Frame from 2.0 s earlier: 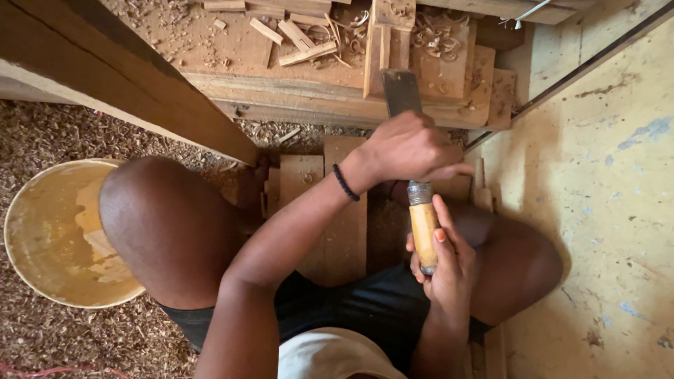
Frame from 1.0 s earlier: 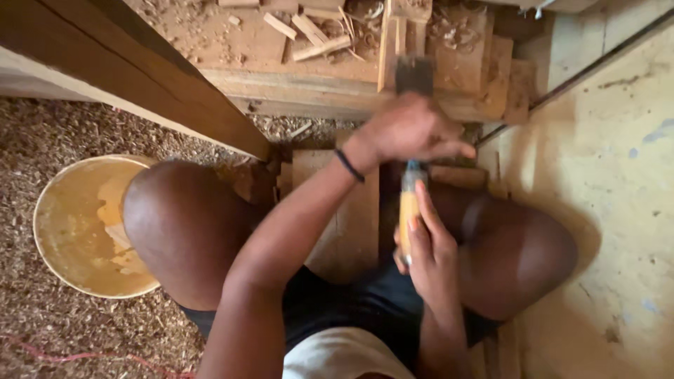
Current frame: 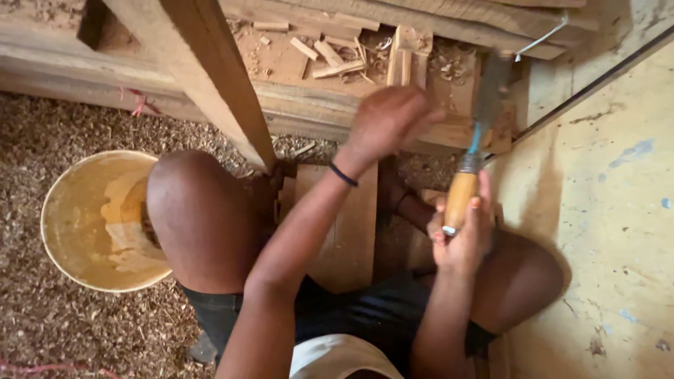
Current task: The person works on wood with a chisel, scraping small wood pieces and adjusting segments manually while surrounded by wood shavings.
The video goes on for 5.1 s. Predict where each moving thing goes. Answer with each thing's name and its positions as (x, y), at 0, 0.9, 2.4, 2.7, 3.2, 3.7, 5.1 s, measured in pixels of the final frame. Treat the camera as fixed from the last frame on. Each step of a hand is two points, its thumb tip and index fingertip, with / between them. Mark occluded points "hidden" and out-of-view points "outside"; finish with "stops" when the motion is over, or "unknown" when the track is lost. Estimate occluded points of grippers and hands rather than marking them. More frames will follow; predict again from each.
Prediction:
wide chisel with wooden handle: (475, 144) (447, 188) (450, 193) (450, 192) (449, 196) (450, 200) (411, 174)
left hand: (441, 118)/(427, 107) (411, 104)/(401, 83) (398, 98)/(395, 76) (395, 94)/(389, 75) (399, 96)/(389, 77) (443, 127)/(428, 77) (466, 155)/(438, 152)
right hand: (482, 204)/(481, 170) (441, 235)/(452, 212) (449, 239)/(457, 217) (449, 240)/(457, 216) (452, 244)/(457, 220) (457, 254)/(460, 227) (411, 224)/(411, 197)

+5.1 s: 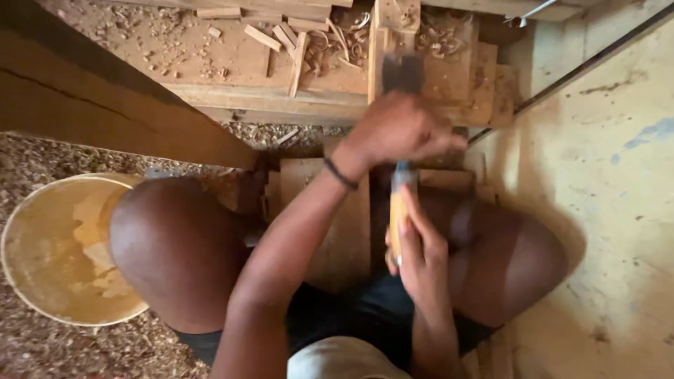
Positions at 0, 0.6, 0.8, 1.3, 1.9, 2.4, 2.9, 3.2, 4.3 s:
wide chisel with wooden handle: (402, 162) (428, 148) (429, 171) (420, 171) (426, 175) (425, 171) (423, 172) (413, 172) (444, 169)
left hand: (462, 139)/(431, 134) (490, 145)/(452, 134) (491, 159)/(460, 155) (477, 158)/(443, 156) (485, 165)/(451, 161) (485, 159)/(448, 158) (480, 148)/(447, 150) (469, 149)/(440, 151) (507, 151)/(473, 149)
right hand: (405, 217)/(403, 186) (446, 213)/(439, 178) (446, 226)/(441, 191) (440, 229)/(433, 197) (455, 235)/(442, 201) (457, 227)/(443, 195) (447, 228)/(436, 197) (425, 233)/(418, 201) (467, 227)/(466, 190)

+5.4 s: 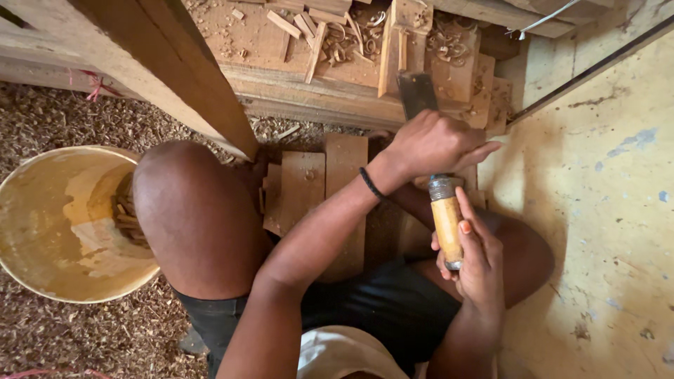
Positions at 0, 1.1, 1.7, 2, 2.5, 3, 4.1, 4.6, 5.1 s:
wide chisel with wooden handle: (438, 171) (430, 170) (410, 164) (405, 152) (409, 128) (436, 154) (426, 162) (427, 165) (435, 174)
left hand: (495, 149)/(467, 149) (484, 139)/(460, 138) (464, 134)/(436, 135) (457, 121)/(433, 122) (467, 115)/(449, 107) (394, 70)/(380, 37) (394, 76)/(395, 58) (394, 75)/(395, 61) (428, 103)/(414, 23)
right hand: (468, 220)/(459, 191) (448, 223)/(448, 189) (414, 217)/(425, 181) (408, 202)/(420, 169) (419, 175)/(422, 145) (437, 199)/(449, 171) (411, 215)/(434, 186) (416, 217)/(438, 188) (435, 226)/(445, 201)

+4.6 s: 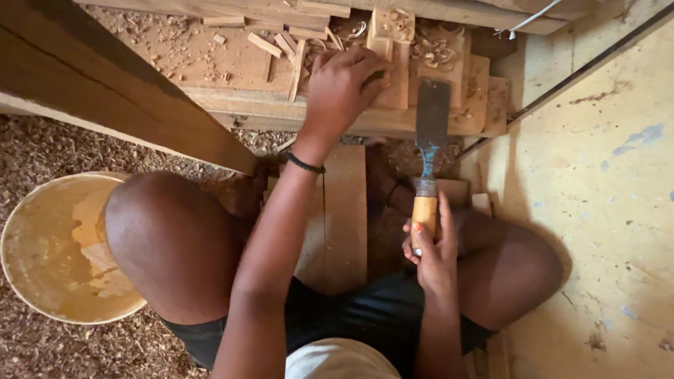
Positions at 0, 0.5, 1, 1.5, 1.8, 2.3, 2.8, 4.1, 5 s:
wide chisel with wooden handle: (427, 169) (434, 178) (427, 190) (421, 185) (418, 187) (410, 182) (405, 165) (436, 173) (443, 188)
left hand: (385, 82)/(384, 68) (418, 110)/(397, 30) (487, 200)/(451, 184) (481, 184)/(449, 177) (477, 175)/(454, 171) (472, 166)/(441, 162) (467, 143)/(444, 140) (393, 99)/(381, 61) (497, 206)/(478, 181)
right hand: (417, 224)/(439, 192) (436, 233)/(447, 205) (458, 254)/(446, 220) (452, 245)/(443, 213) (446, 246)/(436, 214) (425, 241)/(425, 206) (413, 222)/(416, 188) (431, 224)/(454, 196) (470, 247)/(464, 216)

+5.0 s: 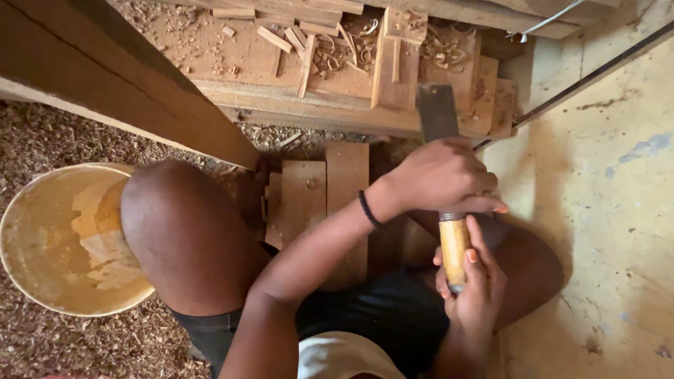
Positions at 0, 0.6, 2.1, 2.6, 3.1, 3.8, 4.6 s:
wide chisel with wooden handle: (448, 189) (434, 187) (432, 184) (429, 184) (414, 171) (414, 132) (442, 178)
left hand: (502, 210)/(483, 184) (492, 189)/(457, 179) (488, 180)/(453, 174) (485, 172)/(456, 169) (468, 161)/(441, 158) (467, 120)/(447, 111) (507, 170)/(471, 165)
right hand: (473, 249)/(467, 218) (465, 247)/(456, 215) (464, 243)/(454, 211) (453, 242)/(448, 210) (426, 232)/(429, 198) (420, 183)/(425, 150) (464, 239)/(463, 204)

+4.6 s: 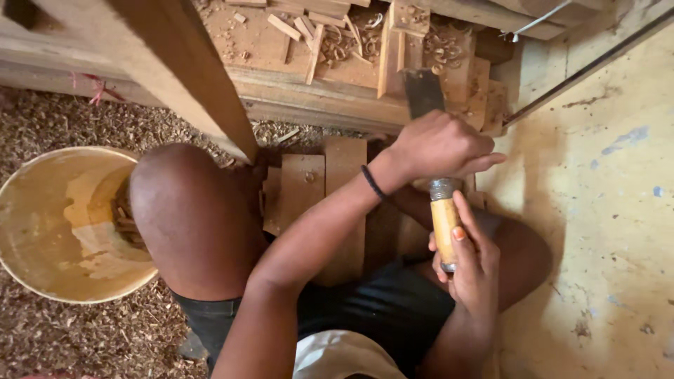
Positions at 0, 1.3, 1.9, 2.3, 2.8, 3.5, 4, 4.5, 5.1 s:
wide chisel with wooden handle: (439, 172) (419, 162) (418, 152) (407, 129) (434, 172) (416, 171) (429, 183) (435, 176) (422, 179)
left hand: (500, 162)/(467, 158) (472, 142)/(449, 139) (466, 129)/(449, 129) (461, 112)/(444, 108) (391, 78)/(384, 39) (388, 81)/(376, 55) (391, 73)/(378, 43) (481, 177)/(484, 132) (475, 169)/(447, 164)
right hand: (460, 230)/(458, 197) (430, 218)/(431, 184) (424, 207)/(426, 172) (419, 177)/(416, 150) (430, 221)/(446, 193) (414, 226)/(417, 200) (436, 236)/(442, 207) (457, 238)/(449, 208) (449, 238)/(437, 208)

